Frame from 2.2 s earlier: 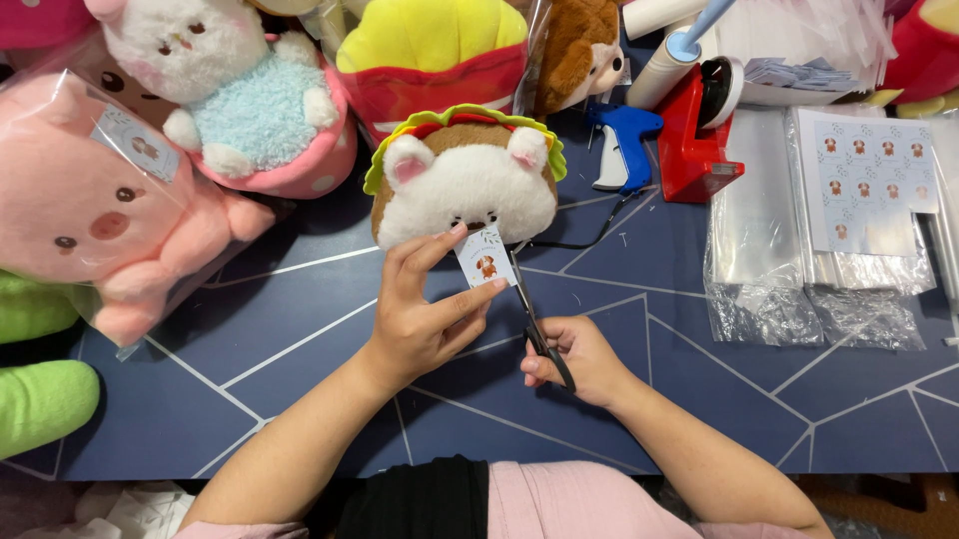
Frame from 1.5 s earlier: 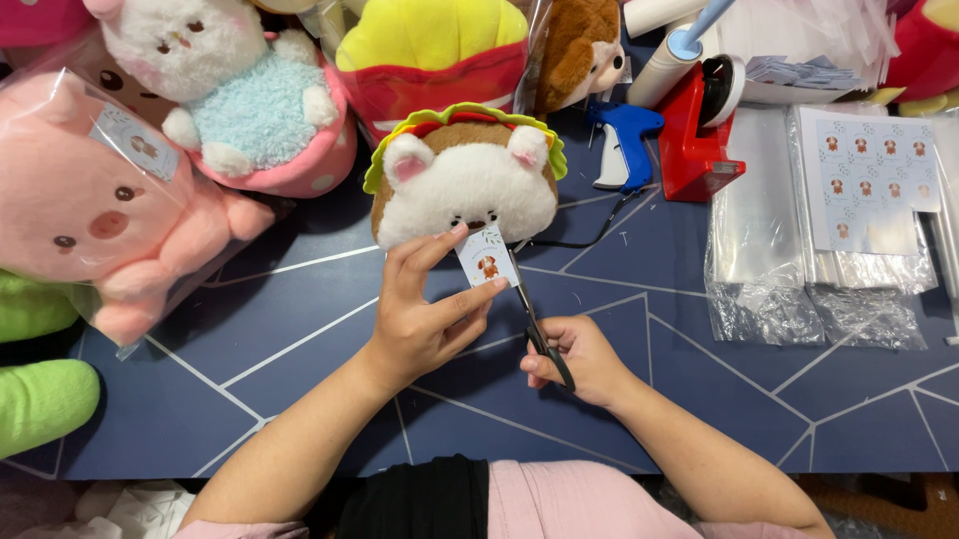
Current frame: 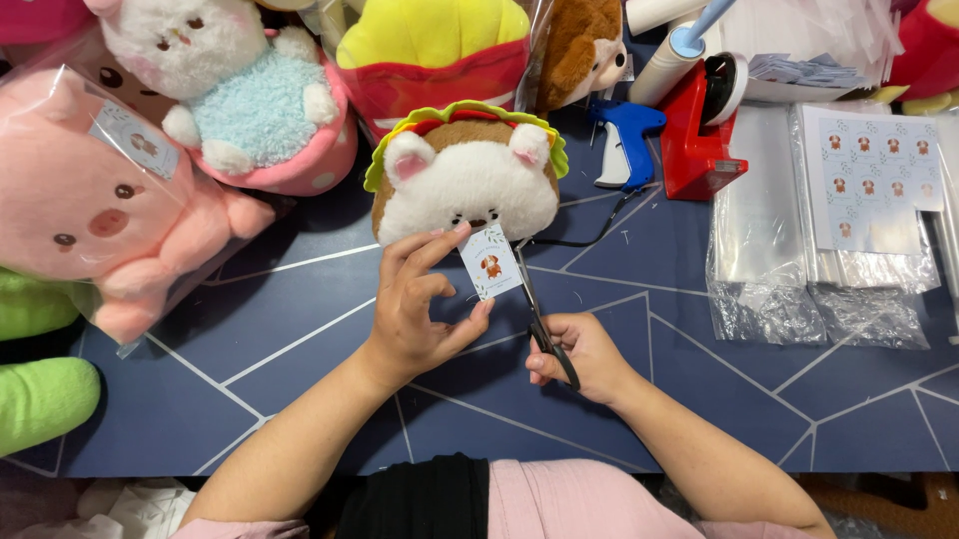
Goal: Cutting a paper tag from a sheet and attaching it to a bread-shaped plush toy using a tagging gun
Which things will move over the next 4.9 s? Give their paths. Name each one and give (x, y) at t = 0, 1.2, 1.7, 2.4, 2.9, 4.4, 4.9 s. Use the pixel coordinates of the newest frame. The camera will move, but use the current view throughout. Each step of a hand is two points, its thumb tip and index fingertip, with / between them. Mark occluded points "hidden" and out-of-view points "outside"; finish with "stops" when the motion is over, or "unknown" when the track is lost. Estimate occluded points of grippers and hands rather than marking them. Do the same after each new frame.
small paper tag with dog picture: (490, 262) (492, 263) (492, 264) (528, 299) (537, 302) (484, 289) (470, 289)
black-handled scissors: (536, 320) (537, 320) (535, 321) (726, 207) (787, 198) hidden (751, 213)
blue tagging gun: (628, 139) (628, 139) (628, 139) (628, 139) (628, 139) (715, 201) (573, 291)
left hand: (492, 290)/(450, 290) (494, 288)/(454, 292) (493, 290)/(454, 292) (526, 330)/(507, 307) (522, 340)/(513, 307) (489, 290)/(490, 277) (454, 263)/(472, 271)
right hand: (524, 362)/(536, 362) (523, 358)/(541, 365) (521, 353)/(541, 364) (672, 231)/(698, 204) (776, 226)/(794, 222) (648, 223)/(791, 159) (537, 315)/(537, 297)

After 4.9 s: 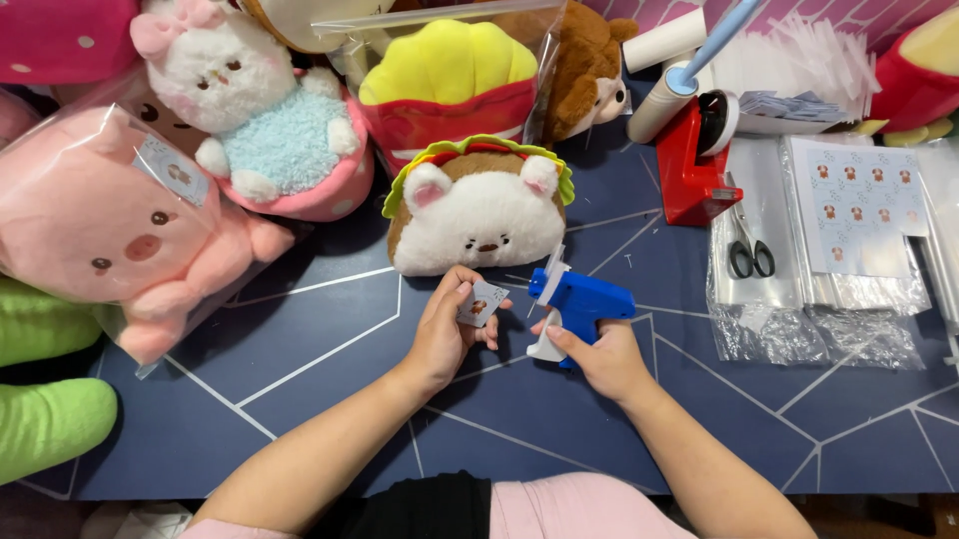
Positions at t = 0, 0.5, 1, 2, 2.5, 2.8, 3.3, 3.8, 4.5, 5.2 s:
small paper tag with dog picture: (481, 304) (496, 290) (505, 284) (509, 285) (506, 286) (505, 287) (514, 298) (559, 261) (584, 238) (573, 247)
blue tagging gun: (581, 305) (579, 310) (582, 313) (584, 316) (583, 316) (579, 319) (566, 321) (618, 289) (636, 269) (631, 272)
sandwich-shaped bear plush: (478, 210) (478, 210) (478, 210) (478, 210) (478, 210) (478, 210) (478, 210) (478, 210) (495, 205) (484, 249)
left hand: (465, 279)/(483, 287) (480, 281)/(503, 267) (495, 291)/(510, 270) (503, 298)/(509, 274) (506, 301)/(509, 271) (506, 302)/(508, 271) (516, 316)/(514, 284) (459, 272)/(475, 265) (483, 177)/(481, 150) (535, 212)/(538, 183)
right hand: (546, 329)/(546, 312) (541, 330)/(541, 325) (544, 331)/(539, 326) (540, 334)/(541, 328) (541, 334)/(537, 330) (539, 337)/(539, 330) (529, 341)/(533, 326) (594, 293)/(578, 281) (612, 277)/(605, 257) (609, 277)/(595, 263)

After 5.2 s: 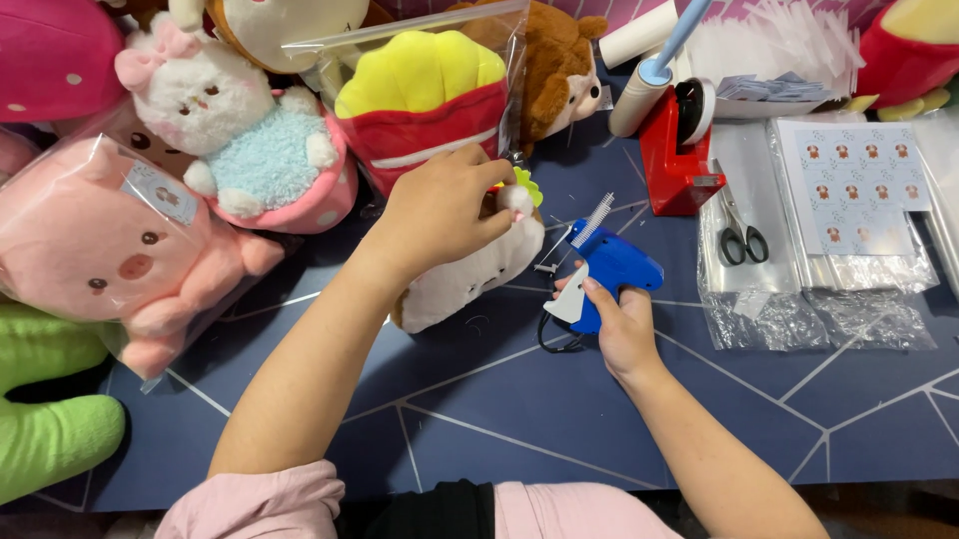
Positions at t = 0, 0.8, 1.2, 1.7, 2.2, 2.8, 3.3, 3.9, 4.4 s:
small paper tag with dog picture: (553, 247) (544, 278) (543, 281) (546, 281) (550, 279) (547, 282) (548, 292) (559, 307) (557, 302)
blue tagging gun: (610, 268) (608, 295) (610, 296) stops
sandwich-shaped bear plush: (465, 255) (488, 277) (488, 278) (489, 278) (490, 279) (492, 280) (495, 289) stops
left hand: (505, 215)/(507, 187) (528, 244)/(531, 244) (530, 242)/(529, 241) (520, 234)/(529, 244) (525, 233)/(532, 242) (529, 239)/(534, 246) (531, 265)/(538, 260) (548, 299)/(543, 286) (545, 294)/(541, 275)
right hand: (589, 275)/(577, 262) (579, 317)/(583, 285) (587, 319)/(592, 287) (586, 321)/(592, 285) (592, 319)/(597, 286) (588, 318)/(594, 285) (590, 323)/(586, 295) (583, 318)/(572, 340) (581, 304)/(582, 341)

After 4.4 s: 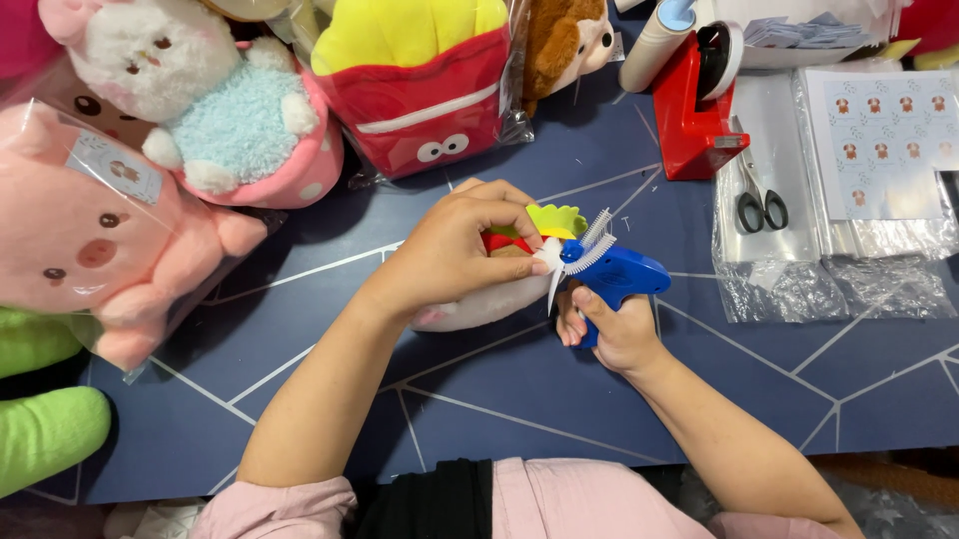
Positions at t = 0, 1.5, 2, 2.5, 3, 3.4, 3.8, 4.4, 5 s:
small paper tag with dog picture: (554, 279) (562, 225) (564, 229) (588, 201) (580, 216) (552, 237) (550, 246) (555, 264) (557, 262)
blue tagging gun: (614, 279) (620, 253) (627, 259) (655, 236) (645, 247) (617, 249) (627, 250) (643, 242) (674, 226)
sandwich-shaped bear plush: (489, 273) (439, 244) (441, 242) (431, 236) (403, 216) (410, 220) stops
left hand: (541, 271)/(537, 250) (442, 185)/(432, 166) (417, 170)/(402, 151) (586, 348)/(581, 347) (525, 256)/(522, 243) (569, 258)/(549, 204) (562, 267)/(555, 230) (553, 256)/(543, 243) (556, 255)/(557, 230)
right hand: (580, 280)/(580, 319) (606, 248)/(575, 257) (607, 253)/(573, 259) (642, 231)/(618, 218) (647, 229)/(617, 236) (612, 249)/(595, 251) (623, 249)/(607, 253) (633, 244)/(616, 241) (660, 225)/(666, 212)

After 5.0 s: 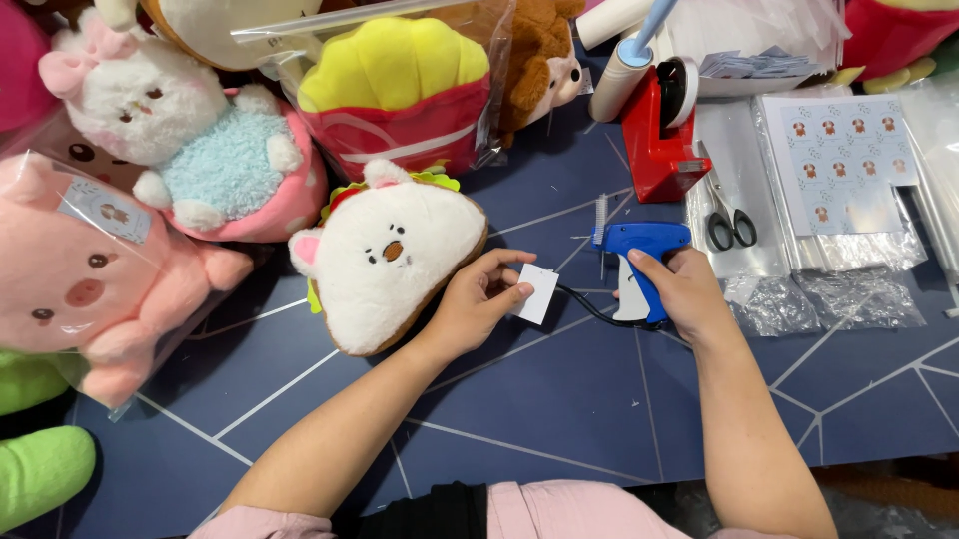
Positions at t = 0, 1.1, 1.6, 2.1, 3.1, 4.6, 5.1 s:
black-handled scissors: (722, 207) (723, 208) (774, 238) (742, 285) (623, 363) (695, 299) (726, 271)
blue tagging gun: (641, 258) (621, 286) stops
left hand: (534, 287)/(534, 263) (527, 295)/(530, 266) (526, 301)/(529, 283) (528, 315)/(537, 317) (527, 311)/(531, 307) (533, 310)/(534, 307) (533, 297)/(537, 290)
right hand: (631, 255)/(638, 243) (726, 232)/(748, 212) (770, 249)/(781, 234) (722, 343)/(743, 283) (645, 406)/(641, 363) (702, 347)/(712, 303) (735, 287)/(753, 270)

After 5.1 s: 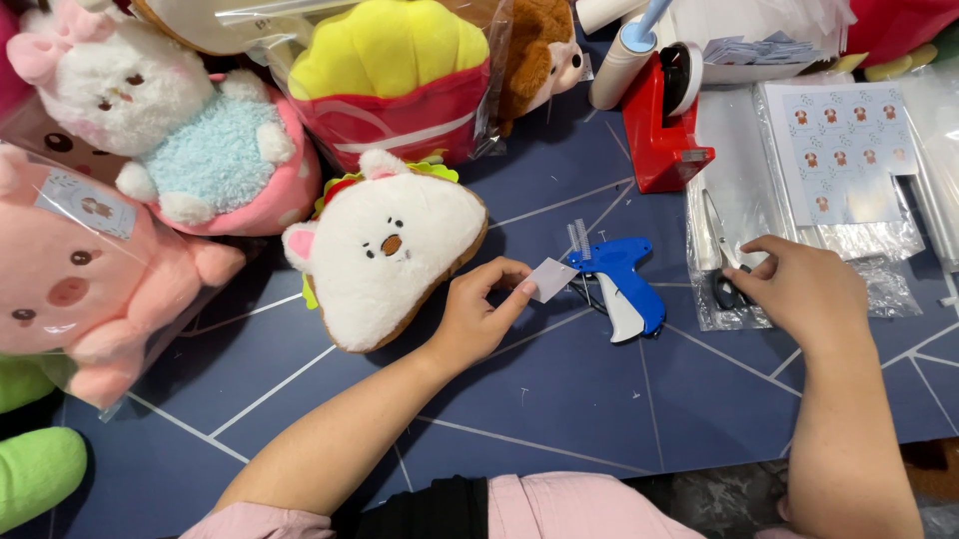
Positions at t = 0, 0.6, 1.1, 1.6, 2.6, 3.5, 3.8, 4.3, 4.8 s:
small paper tag with dog picture: (550, 280) (540, 274) (537, 265) (539, 270) (566, 250) (555, 263) (519, 280) (515, 289) (517, 298)
blue tagging gun: (620, 275) (620, 265) (596, 259) (592, 257) (613, 266) (615, 274) (588, 286) (570, 284) (576, 291)
sandwich-shaped bear plush: (388, 250) (388, 250) (388, 250) (388, 250) (386, 252) (428, 315) (449, 328) (451, 335) (451, 338)
left hand: (530, 287)/(535, 279) (527, 282)/(525, 267) (524, 280)/(517, 248) (526, 283)/(529, 250) (361, 210)/(347, 184) (441, 248)/(440, 240) (461, 256)/(462, 253) (464, 259)/(468, 260) (464, 269)/(477, 269)
right hand: (732, 273)/(751, 256) (612, 296)/(641, 264) (580, 286)/(600, 262) (574, 284)/(595, 262) (601, 275)/(587, 253) (593, 285)/(586, 269) (555, 307)/(564, 295) stops

